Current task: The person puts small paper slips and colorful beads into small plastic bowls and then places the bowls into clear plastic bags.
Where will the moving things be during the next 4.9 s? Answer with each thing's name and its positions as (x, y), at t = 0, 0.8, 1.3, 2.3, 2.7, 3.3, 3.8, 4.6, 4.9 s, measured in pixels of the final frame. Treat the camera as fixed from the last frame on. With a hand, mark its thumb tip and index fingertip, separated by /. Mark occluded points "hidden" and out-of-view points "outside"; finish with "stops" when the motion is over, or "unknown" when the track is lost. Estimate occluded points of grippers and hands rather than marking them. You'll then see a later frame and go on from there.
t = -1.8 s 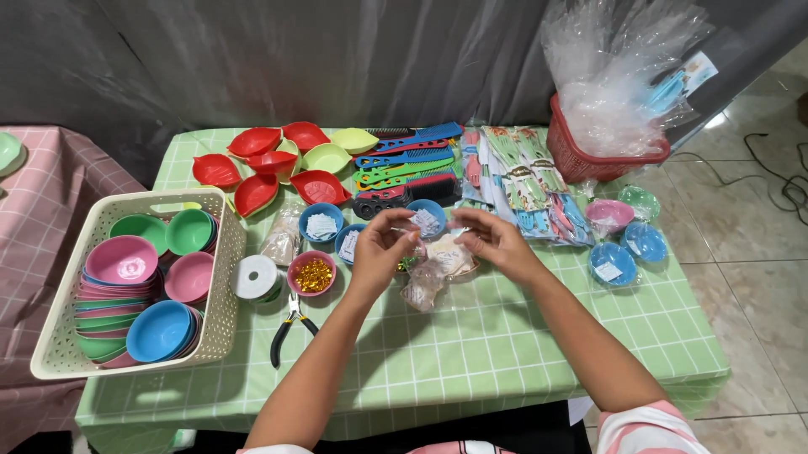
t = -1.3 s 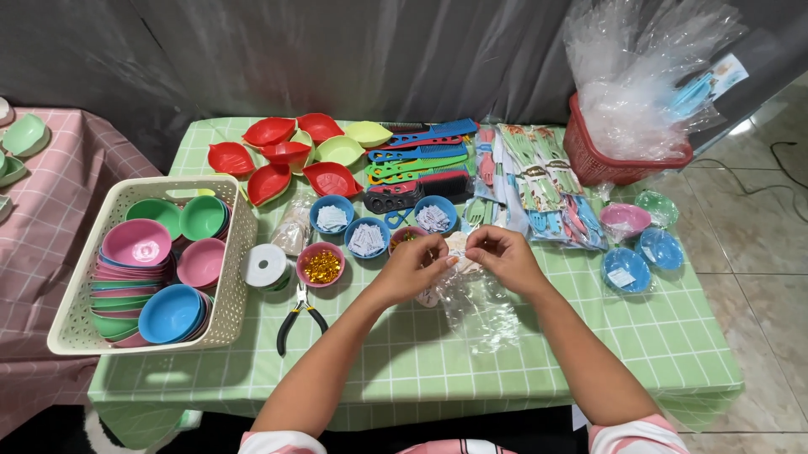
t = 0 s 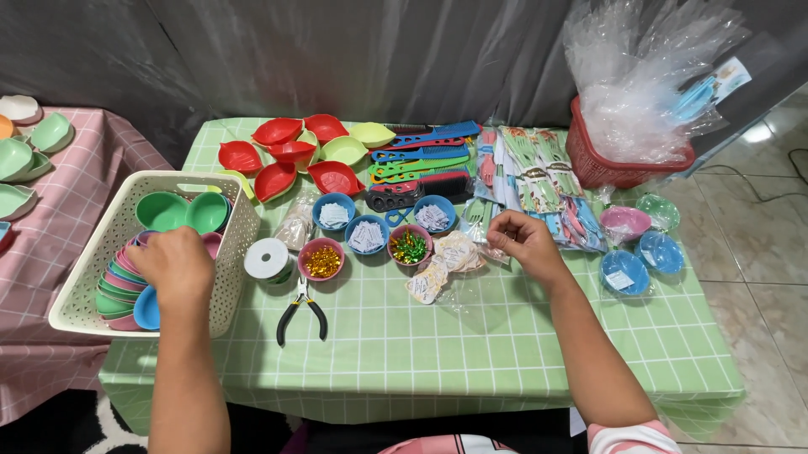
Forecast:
small pink plastic bowl: (146, 240) (454, 211) (456, 209) (469, 210) (465, 214) (450, 232) stops
clear plastic bag: (477, 288) (459, 281) (460, 282) (480, 284) (479, 288) (467, 300) (462, 305) (468, 303) (469, 302)
small white paper slip: hidden hidden hidden hidden hidden (442, 220) (448, 235) (453, 244) (451, 245)
left hand: (186, 258)/(195, 257) (440, 237)/(458, 235) (457, 248)/(464, 231) (334, 207)/(328, 196) (324, 208)/(332, 207) (432, 225)/(431, 214) (437, 239)/(439, 227) (447, 241)/(445, 238) (439, 236)/(437, 212)
right hand: (485, 236)/(489, 236) (470, 247)/(464, 242) (475, 244)/(472, 230) (494, 217)/(493, 189) (490, 224)/(488, 195) (470, 236)/(465, 209) (465, 240)/(461, 212) (468, 236)/(462, 211) (471, 238)/(463, 214)

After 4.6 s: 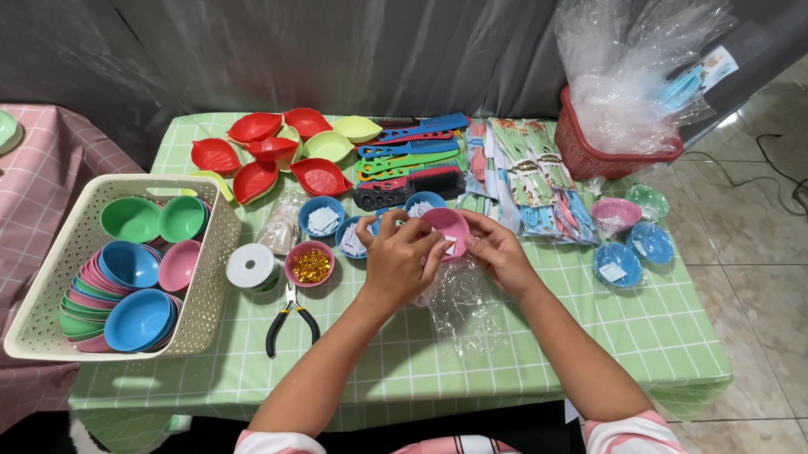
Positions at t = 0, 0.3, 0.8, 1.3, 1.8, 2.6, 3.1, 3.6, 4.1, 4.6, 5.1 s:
small pink plastic bowl: (444, 235) (442, 236) (440, 237) (449, 227) (449, 245) (454, 270) (440, 283) (434, 290) (440, 273) (460, 273) (457, 264)
clear plastic bag: (465, 305) (466, 304) (459, 305) (439, 290) (437, 276) (446, 287) (439, 294) (435, 285) (440, 268) (460, 265) (457, 257)
small white paper slip: (448, 245) (446, 246) (436, 237) (447, 227) (445, 241) (451, 268) (438, 284) (428, 289) (436, 270) (456, 274) (461, 271)
left hand: (443, 242)/(440, 239) (434, 238)/(431, 212) (426, 220)/(423, 201) (437, 231)/(434, 209) (440, 230)/(439, 215) (450, 243)/(439, 241) (441, 237)/(433, 237) (439, 232)/(428, 234) (451, 240)/(428, 214) (451, 243)/(460, 232) (447, 240)/(448, 220)
right hand: (463, 236)/(455, 210) (466, 238)/(456, 212) (461, 237)/(454, 208) (473, 229)/(466, 205) (472, 233)/(464, 223) (470, 243)/(469, 248) (465, 249)/(464, 254) (451, 269)/(452, 254) (471, 240)/(477, 244) (494, 232)/(492, 233) (502, 237)/(495, 186)

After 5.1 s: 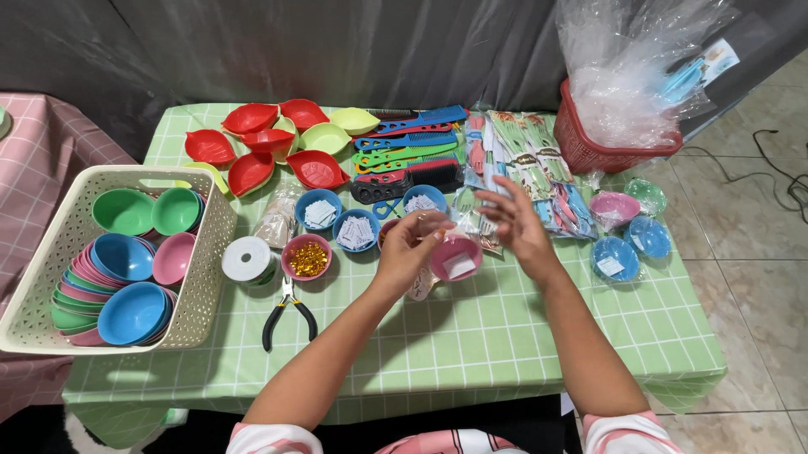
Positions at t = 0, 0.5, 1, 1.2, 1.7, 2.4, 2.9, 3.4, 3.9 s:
small pink plastic bowl: (456, 259) (447, 279) (449, 254) (449, 255) (448, 261) (445, 276) (437, 285) (449, 259) (446, 270)
clear plastic bag: (456, 251) (440, 267) (445, 251) (445, 251) (445, 256) (441, 271) (432, 278) (447, 254) (445, 262)
small white paper slip: (460, 265) (454, 286) (449, 261) (450, 264) (450, 269) (448, 286) (440, 298) (449, 268) hidden
left hand: (446, 234)/(447, 214) (429, 223)/(422, 209) (445, 222)/(442, 216) (453, 231)/(447, 220) (458, 235)/(451, 223) (450, 232)/(448, 229) (441, 230)/(438, 224) (440, 235)/(446, 225) (447, 233)/(448, 234)
right hand: (502, 231)/(495, 179) (442, 273)/(434, 229) (455, 237)/(448, 216) (463, 227)/(444, 230) (461, 230)/(446, 238) (449, 245)/(440, 249) (432, 257)/(426, 261) (460, 231)/(445, 235) (450, 243)/(451, 248)

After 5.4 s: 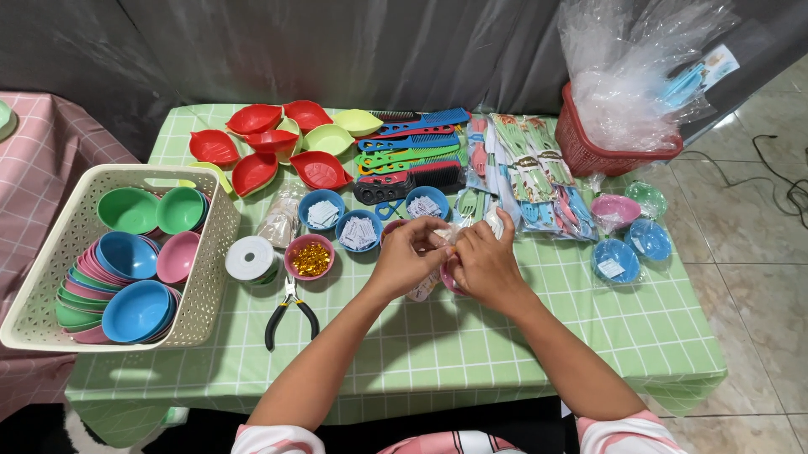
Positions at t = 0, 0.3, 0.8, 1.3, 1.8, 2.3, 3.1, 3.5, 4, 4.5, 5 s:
small pink plastic bowl: (451, 275) (449, 290) (475, 266) (483, 259) (462, 271) (462, 271) (454, 270) (454, 270) (452, 274) (450, 281) (438, 294)
clear plastic bag: (449, 260) (446, 279) (474, 258) (480, 250) (460, 263) (459, 264) (452, 263) (453, 263) (451, 266) (450, 273) (440, 287)
small white paper slip: hidden hidden (476, 272) (483, 266) (462, 278) (463, 280) (454, 278) (450, 275) (456, 282) (443, 289) (430, 302)
green metallic twist tie: hidden hidden hidden (416, 242) (445, 239) (450, 240) (450, 239) hidden hidden hidden hidden
left hand: (449, 253)/(447, 228) (450, 245)/(450, 240) (416, 247)/(418, 237) (412, 232)/(417, 229) (443, 235)/(439, 226) (444, 246)/(451, 233) (446, 239)/(447, 232) (443, 242)/(453, 235) (440, 240)/(449, 235) (441, 244)/(450, 242) (457, 253)/(433, 237)
right hand: (453, 254)/(462, 252) (445, 262)/(451, 259) (478, 237)/(479, 244) (484, 229)/(480, 238) (451, 242)/(453, 220) (453, 243)/(452, 239) (453, 240)/(455, 238) (461, 233)/(457, 239) (464, 237)/(465, 246) (459, 252)/(458, 243) (449, 265)/(444, 246)

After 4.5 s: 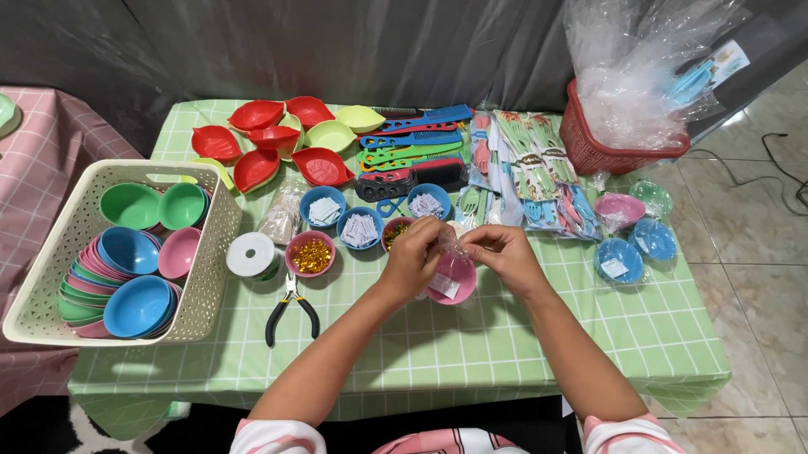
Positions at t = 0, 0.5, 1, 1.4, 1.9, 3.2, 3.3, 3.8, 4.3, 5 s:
small pink plastic bowl: (451, 279) (438, 291) (439, 279) (442, 272) (457, 267) (457, 276) (457, 275) (460, 269) (448, 265) (457, 271)
clear plastic bag: (451, 270) (441, 284) (443, 272) (446, 265) (460, 262) (455, 269) (455, 267) (456, 260) (445, 259) (456, 263)
small white paper slip: (443, 286) (430, 299) (432, 286) (433, 278) hidden (460, 280) stops
left hand: (442, 241)/(451, 239) (458, 251)/(434, 234) (454, 237)/(439, 220) (446, 242)/(448, 237) (453, 243)/(455, 247) (452, 256)/(453, 245) (451, 253)/(453, 245) (448, 242)/(443, 236) (450, 240)/(450, 236) (450, 236)/(452, 239)
right hand: (460, 249)/(459, 240) (449, 262)/(445, 243) (450, 252)/(459, 244) (456, 245)/(460, 242) (460, 237)/(466, 236) (451, 246)/(458, 230) (456, 243)/(463, 229) (451, 255)/(468, 240) (457, 240)/(458, 246) (468, 230)/(471, 237)

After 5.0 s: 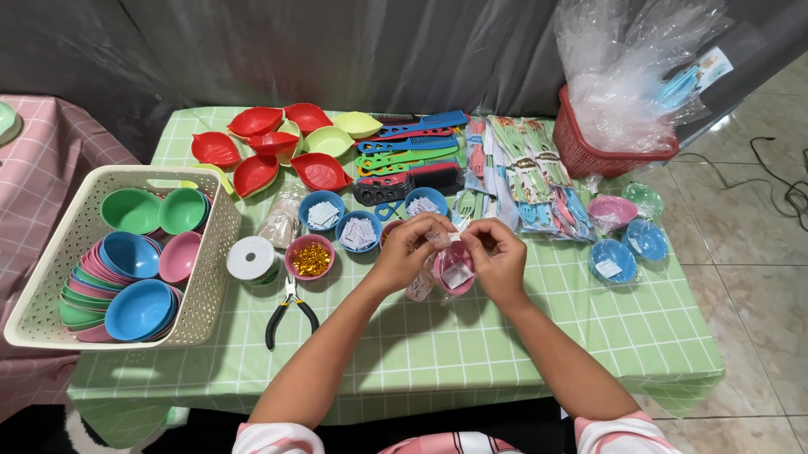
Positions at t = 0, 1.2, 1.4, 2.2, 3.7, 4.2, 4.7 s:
small pink plastic bowl: (454, 270) (698, 286) (657, 289) stops
clear plastic bag: (453, 262) (698, 277) (658, 282) (650, 284) stops
small white paper slip: (457, 275) (692, 298) (652, 298) (645, 295) stops
clear plastic bag: hidden hidden hidden (630, 111) (466, 289) (465, 300) (475, 266)
left hand: (447, 237)/(449, 240) (430, 226)/(419, 183) (420, 222)/(415, 187) (407, 217)/(406, 193) (446, 256)/(432, 253) (439, 248)/(434, 245) (185, 195)/(195, 180)
right hand: (465, 231)/(467, 237) (724, 277)/(708, 259) (673, 280)/(663, 272) (643, 123)/(637, 133) (463, 230)/(462, 232) (471, 241)/(458, 230) (494, 216)/(494, 216)

